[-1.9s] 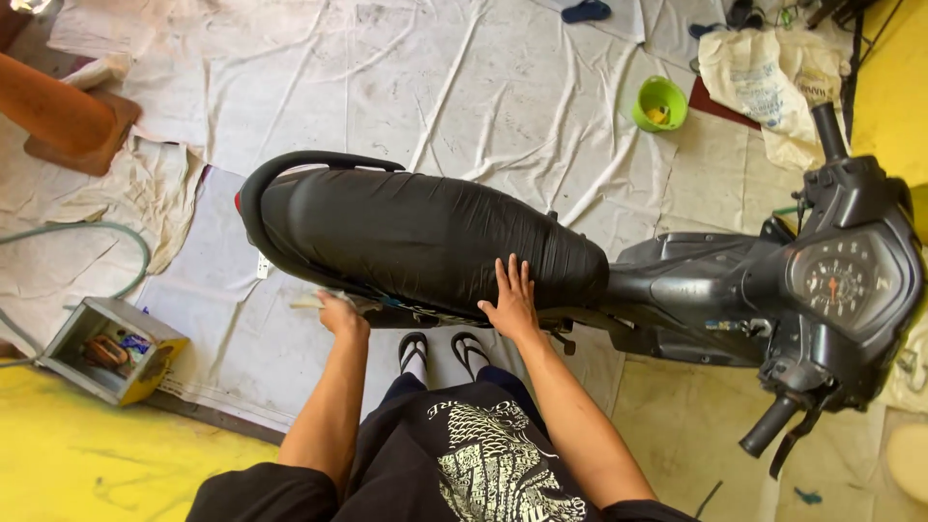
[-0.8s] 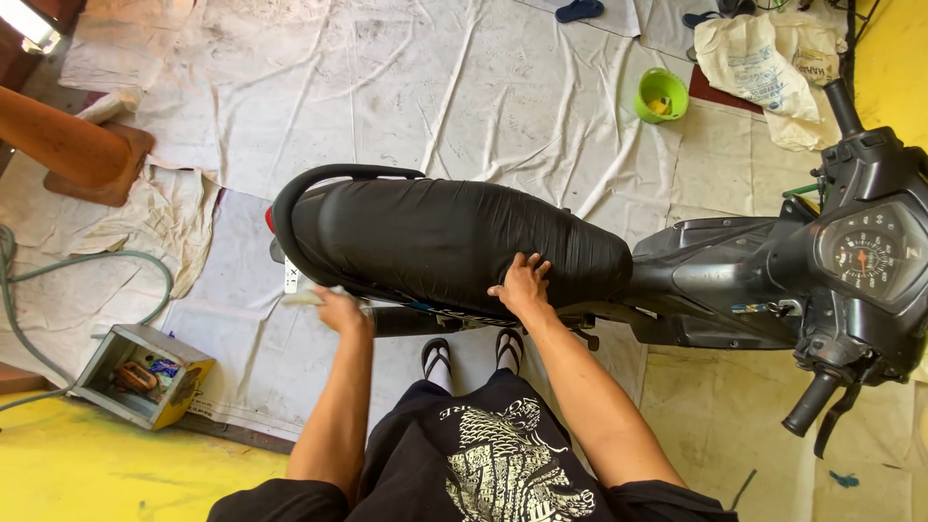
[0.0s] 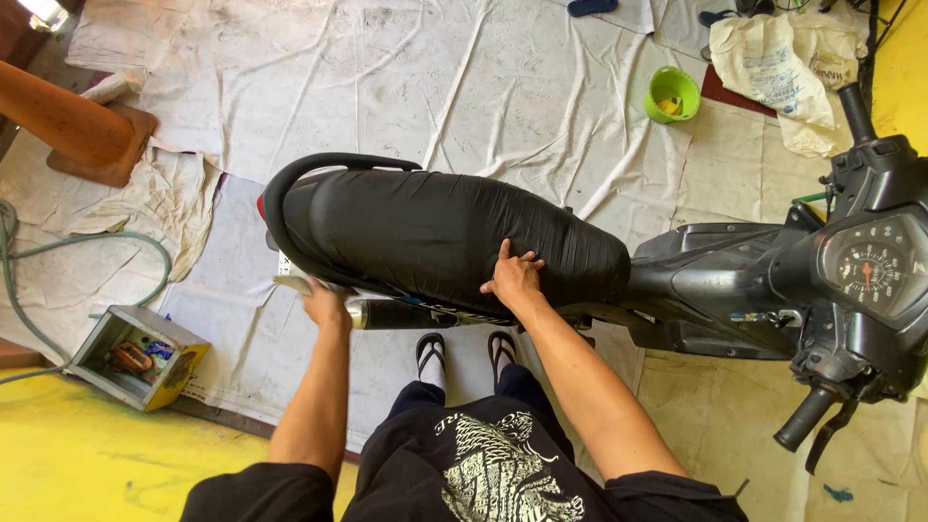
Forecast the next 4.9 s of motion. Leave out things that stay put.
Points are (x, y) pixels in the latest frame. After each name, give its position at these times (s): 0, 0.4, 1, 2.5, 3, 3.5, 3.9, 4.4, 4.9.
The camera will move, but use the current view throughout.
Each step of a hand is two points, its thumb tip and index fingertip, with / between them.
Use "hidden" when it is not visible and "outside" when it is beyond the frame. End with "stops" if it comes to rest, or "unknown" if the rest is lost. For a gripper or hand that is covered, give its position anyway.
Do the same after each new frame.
small beige cleaning cloth: (297, 284) (436, 311) (381, 313) (338, 311) (426, 328) (308, 298) (441, 326) (368, 314) (388, 307)
left hand: (315, 266)/(322, 274) (445, 307)/(449, 322) (394, 308)/(396, 313) (349, 299)/(362, 301) (420, 322)/(432, 323) (320, 289)/(334, 289) (431, 316)/(443, 319) (384, 308)/(384, 308) (406, 298)/(393, 307)
right hand: (483, 288)/(509, 242) (480, 287)/(501, 239) (494, 298)/(492, 240) (495, 298)/(494, 244) (487, 293)/(488, 238) (490, 288)/(489, 230) (485, 287)/(485, 231) stops

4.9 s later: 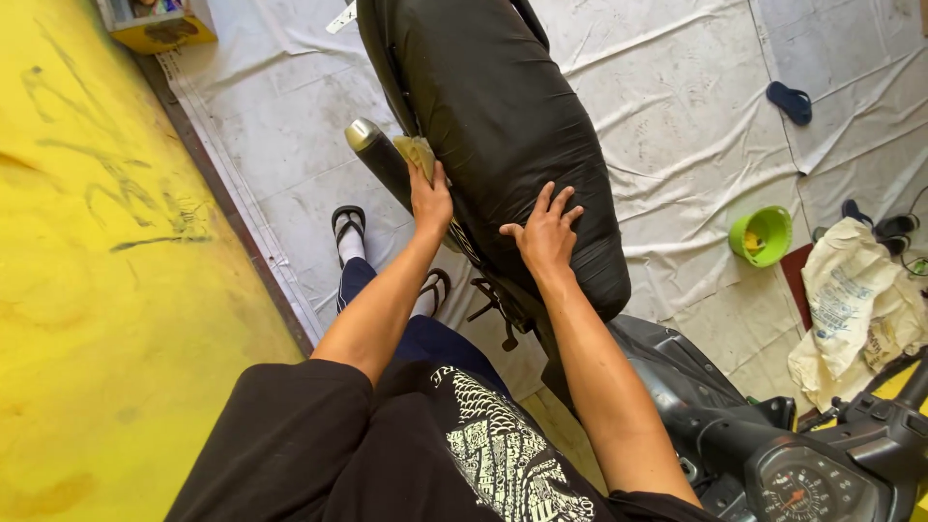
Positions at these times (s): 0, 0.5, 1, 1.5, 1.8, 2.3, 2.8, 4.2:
small beige cleaning cloth: (416, 155) (448, 215) (418, 181) (394, 124) (433, 210) (429, 211) (420, 173) outside
left hand: (440, 164)/(418, 158) (461, 216)/(456, 224) (435, 186)/(433, 196) (410, 133)/(415, 139) (452, 210)/(455, 222) (429, 201)/(436, 210) (436, 175)/(440, 184) outside
right hand: (506, 229)/(553, 186) (505, 228)/(552, 185) (506, 227)/(552, 185) (509, 228)/(556, 185) (508, 225)/(555, 182) (511, 224)/(557, 180) (516, 225)/(564, 181) (512, 217)/(567, 173)

